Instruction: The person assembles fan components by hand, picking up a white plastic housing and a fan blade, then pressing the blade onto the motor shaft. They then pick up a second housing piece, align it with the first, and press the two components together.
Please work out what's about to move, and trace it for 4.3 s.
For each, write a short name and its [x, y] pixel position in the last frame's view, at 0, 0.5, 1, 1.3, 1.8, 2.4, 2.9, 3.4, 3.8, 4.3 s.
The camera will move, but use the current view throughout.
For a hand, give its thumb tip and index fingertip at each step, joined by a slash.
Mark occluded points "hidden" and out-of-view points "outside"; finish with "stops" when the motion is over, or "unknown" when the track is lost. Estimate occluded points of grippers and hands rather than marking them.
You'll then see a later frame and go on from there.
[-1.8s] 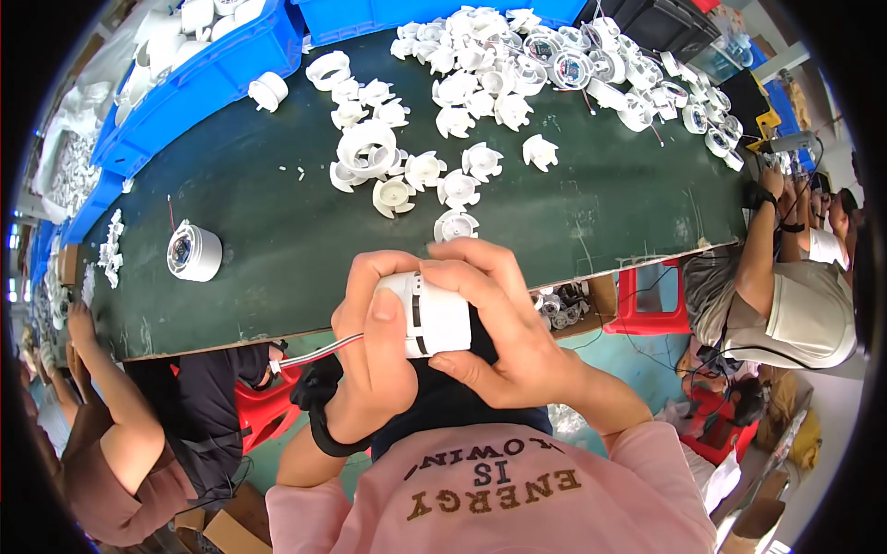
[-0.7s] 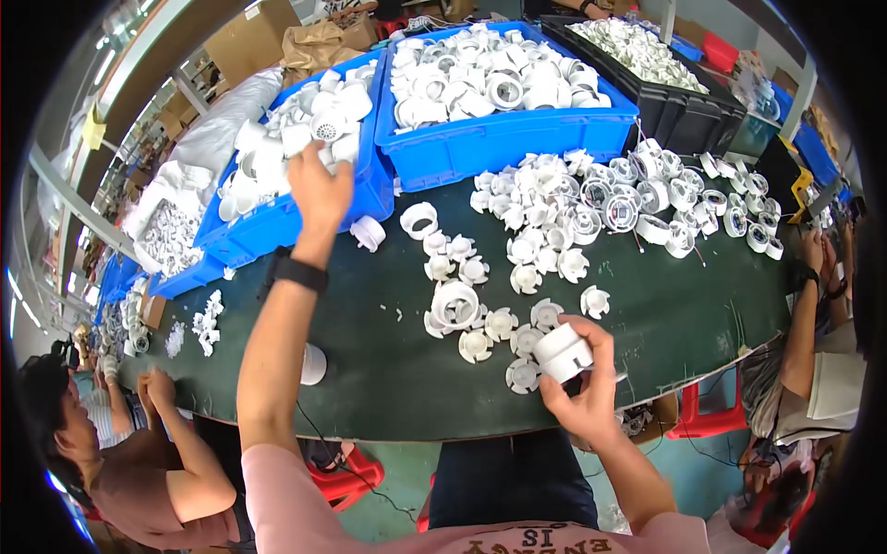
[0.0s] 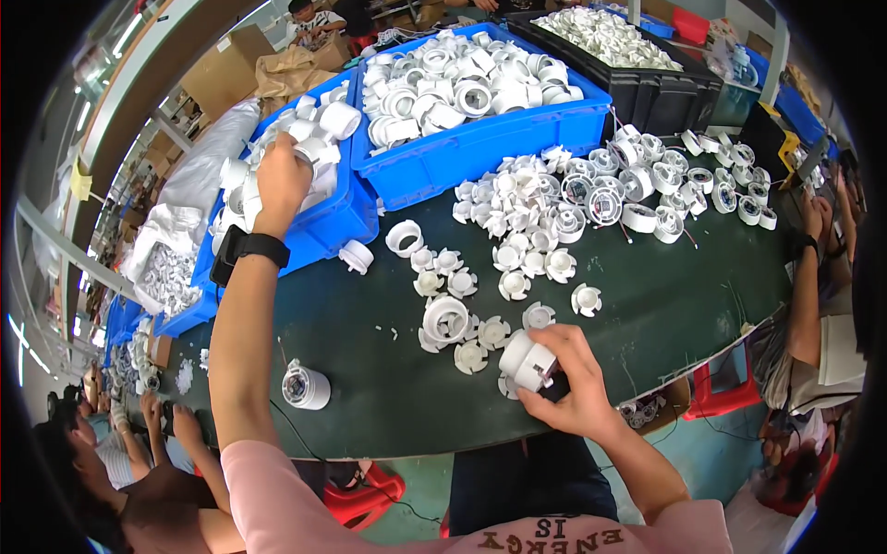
white wired motor housing: [536, 367] [525, 397] [526, 443] [536, 425] [353, 371] [312, 344] stops
white ring housing: [520, 355] [494, 395] hidden hidden hidden hidden hidden hidden hidden hidden
white outer shell with hinge: hidden [465, 358] [493, 446] [511, 424] [342, 367] [323, 349] stops
white wired motor housing: hidden [641, 231] [641, 231] [641, 231] [644, 215] [597, 286] [588, 286] [538, 346] [394, 428] [376, 421]
white fan blade: [586, 299] [586, 299] [586, 299] [586, 299] [586, 299] [586, 299] [584, 295] [534, 351] [430, 445] [419, 411]
white ring housing: [405, 238] [405, 238] [405, 238] [405, 238] [405, 238] [405, 238] [405, 238] [405, 238] [408, 235] [479, 406]
left hand: [293, 152]/[287, 144] [469, 397]/[453, 318] [492, 458]/[493, 413] [510, 436]/[497, 391] [357, 365]/[343, 349] [369, 401]/[348, 370] [445, 433]/[436, 397] [521, 427]/[487, 369] [406, 421]/[424, 404] [366, 401]/[410, 380]
right hand: [527, 391]/[535, 333] [514, 432]/[535, 360] [513, 488]/[521, 403] [515, 461]/[535, 388] [635, 221]/[644, 195] [613, 290]/[607, 252] [600, 297]/[598, 256] [572, 342]/[552, 307] [419, 253]/[413, 235] [467, 419]/[476, 385]

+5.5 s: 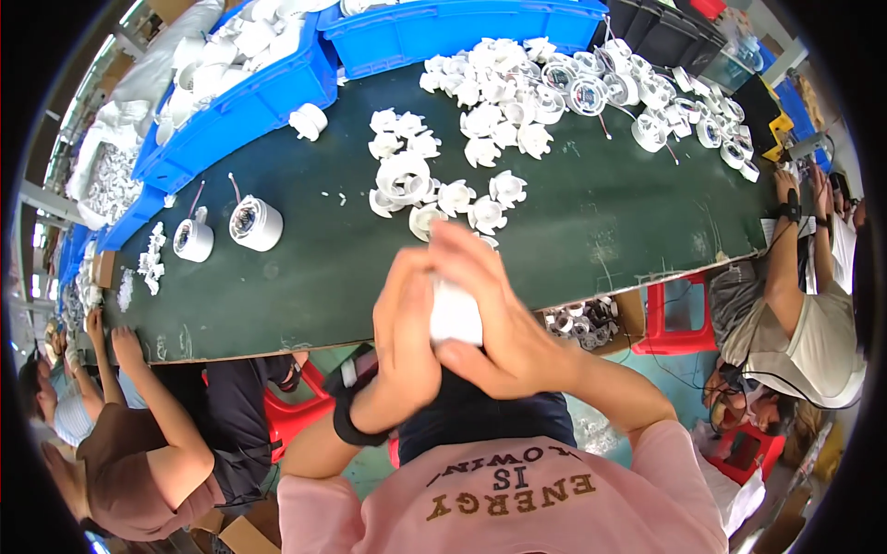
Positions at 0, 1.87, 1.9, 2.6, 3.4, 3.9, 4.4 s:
white wired motor housing: [441, 312] [498, 326] [495, 326] [363, 250] [253, 226] stops
white outer shell with hinge: hidden [455, 324] [452, 324] [348, 246] [266, 230] stops
white wired motor housing: hidden hidden hidden hidden hidden [555, 185] [581, 173]
white fan blade: [507, 188] [507, 188] [507, 188] [507, 188] [507, 188] [507, 188] [558, 186]
white ring housing: [308, 120] [308, 120] [308, 120] [308, 120] [308, 120] [308, 120] [358, 148]
white wired motor housing: [650, 132] [650, 132] [650, 132] [650, 132] [663, 155] [674, 162] [674, 162]
left hand: [418, 270]/[447, 258] [509, 361]/[469, 257] [511, 358]/[470, 256] [339, 244]/[331, 221] [373, 233]/[355, 175] [368, 166]/[345, 125] [360, 151]/[343, 113]
right hand: [436, 344]/[442, 241] [486, 366]/[490, 297] [486, 361]/[487, 299] [559, 208]/[572, 158] [661, 169]/[653, 128] [558, 196]/[550, 156] [587, 187]/[579, 148]

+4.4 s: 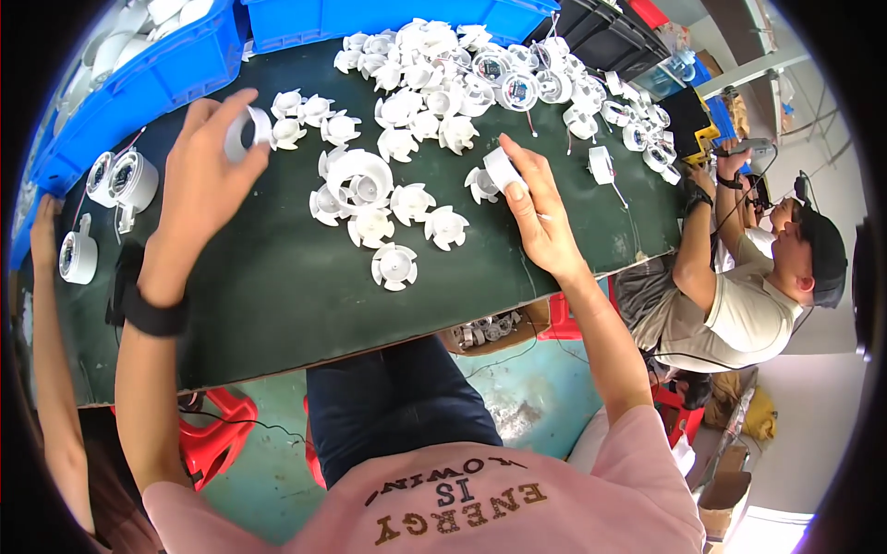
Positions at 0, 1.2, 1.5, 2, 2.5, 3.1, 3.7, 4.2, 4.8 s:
white wired motor housing: [504, 169] [365, 352] [295, 329] [346, 334] [359, 355] [378, 326] [525, 223] [511, 215] [512, 206]
white fan blade: [482, 184] [353, 306] [317, 343] [371, 337] hidden hidden hidden hidden hidden
white ring housing: [248, 134] [286, 197] stops
white ring housing: [359, 181] [359, 181] [372, 176] [408, 328] [412, 342] [400, 318] [512, 202] [491, 199] [480, 197]
left hand: [250, 139]/[237, 91] [398, 359]/[364, 258] [255, 294]/[313, 267] [311, 299]/[357, 276] [354, 341]/[365, 297] [381, 315]/[380, 266] [386, 23]/outside outside [275, 76]/[249, 19]
right hand: [512, 185]/[503, 141] [395, 402]/[351, 289] [392, 213]/[385, 178] [401, 354]/[402, 287] [418, 331]/[389, 294] [414, 313]/[405, 260] [495, 233]/[536, 182] [480, 237]/[512, 186] [493, 235]/[514, 176]

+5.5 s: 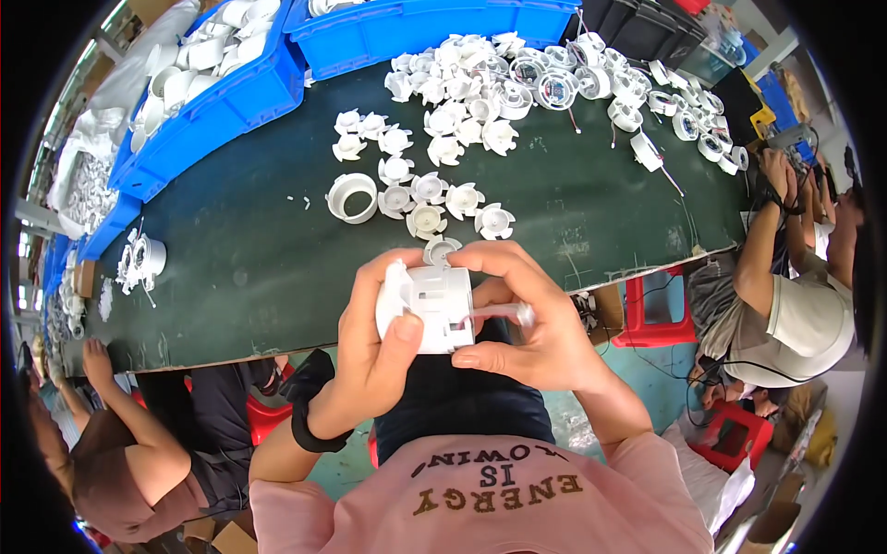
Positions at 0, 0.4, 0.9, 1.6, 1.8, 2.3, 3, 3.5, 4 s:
white wired motor housing: [460, 307] [455, 326] [431, 311] [210, 267] stops
white outer shell with hinge: [416, 309] [428, 328] [413, 301] [224, 269] stops
white wired motor housing: [646, 151] [646, 151] [646, 151] [510, 203] [536, 194] [547, 189] [446, 274] [333, 299] [361, 320]
white fan blade: [493, 222] [493, 222] [493, 222] [493, 222] [513, 213] [523, 201] [436, 248] [359, 293] [385, 320]
left hand: [417, 322]/[408, 248] [438, 366]/[419, 286] [405, 299]/[410, 253] [201, 261]/[192, 251] [261, 293]/[235, 262] [355, 305]/[337, 267] [461, 318]/[423, 229] [358, 313]/[339, 263] [337, 289]/[388, 285]
right hand: [457, 361]/[458, 262] [450, 375]/[453, 291] [477, 317]/[486, 238] [517, 226]/[510, 177] [536, 216]/[531, 169] [548, 207]/[542, 166] [464, 297]/[440, 227] outside [447, 76]/[429, 53]

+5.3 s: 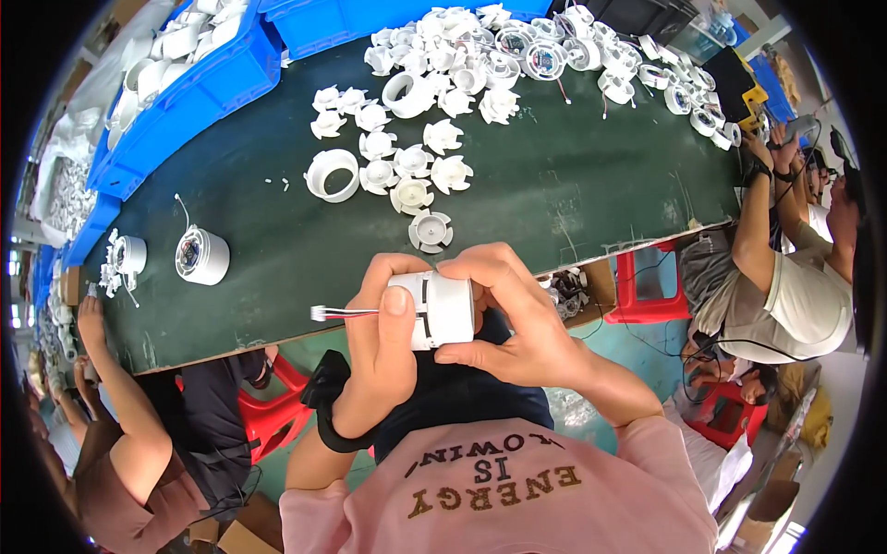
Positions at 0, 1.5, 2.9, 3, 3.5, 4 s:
white wired motor housing: [407, 312] [404, 252] [567, 197] [567, 192] [491, 291] [480, 320]
white ring housing: [450, 307] [389, 279] [537, 204] [532, 192] hidden hidden
white outer shell with hinge: hidden hidden [186, 24] [212, 32] [435, 290] [438, 320]
left hand: [394, 283]/[424, 275] [364, 236]/[412, 228] [209, 17]/[191, 19] [200, 14]/[210, 22] [388, 246]/[423, 232] [398, 300]/[431, 266]
right hand: [446, 356]/[447, 269] [422, 317]/[405, 240] [570, 213]/[556, 166] [557, 214]/[553, 162] [472, 350]/[486, 233] [473, 377]/[482, 269]

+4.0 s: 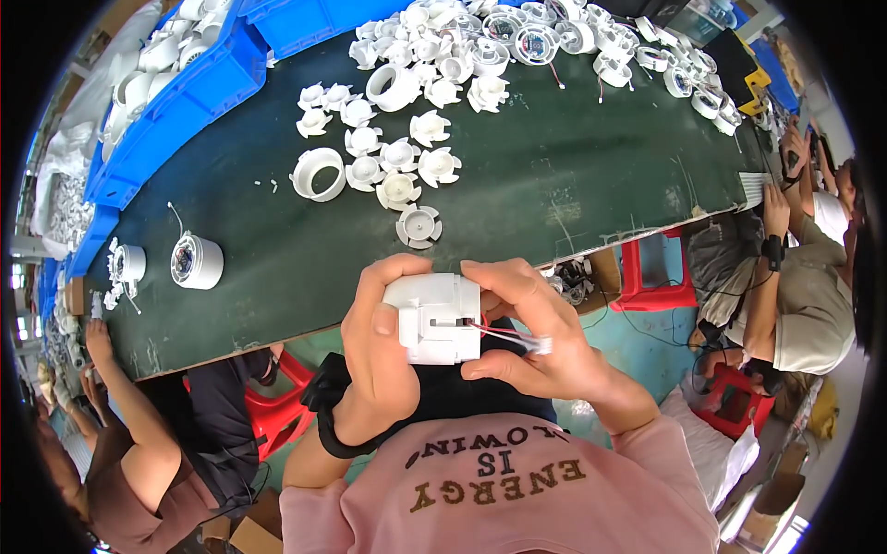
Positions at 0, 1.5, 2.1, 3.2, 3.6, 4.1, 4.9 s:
white wired motor housing: [468, 319] [191, 249] stops
white outer shell with hinge: [427, 319] [207, 250] stops
white wired motor housing: [613, 69] [611, 99] [499, 85] [636, 131] [621, 129] [617, 130] [488, 240]
white fan blade: hidden hidden hidden [615, 142] [603, 139] [598, 140] [468, 265]
left hand: [380, 302]/[418, 263] [203, 233]/[189, 216] [383, 274]/[374, 242] [358, 271]/[355, 247] [363, 271]/[360, 247] [363, 273]/[362, 249] [446, 317]/[402, 223]
right hand: [464, 376]/[469, 265] [606, 92]/[600, 78] [493, 103]/[489, 62] [631, 141]/[638, 116] [622, 143]/[621, 115] [622, 144]/[619, 111] [501, 272]/[496, 212]

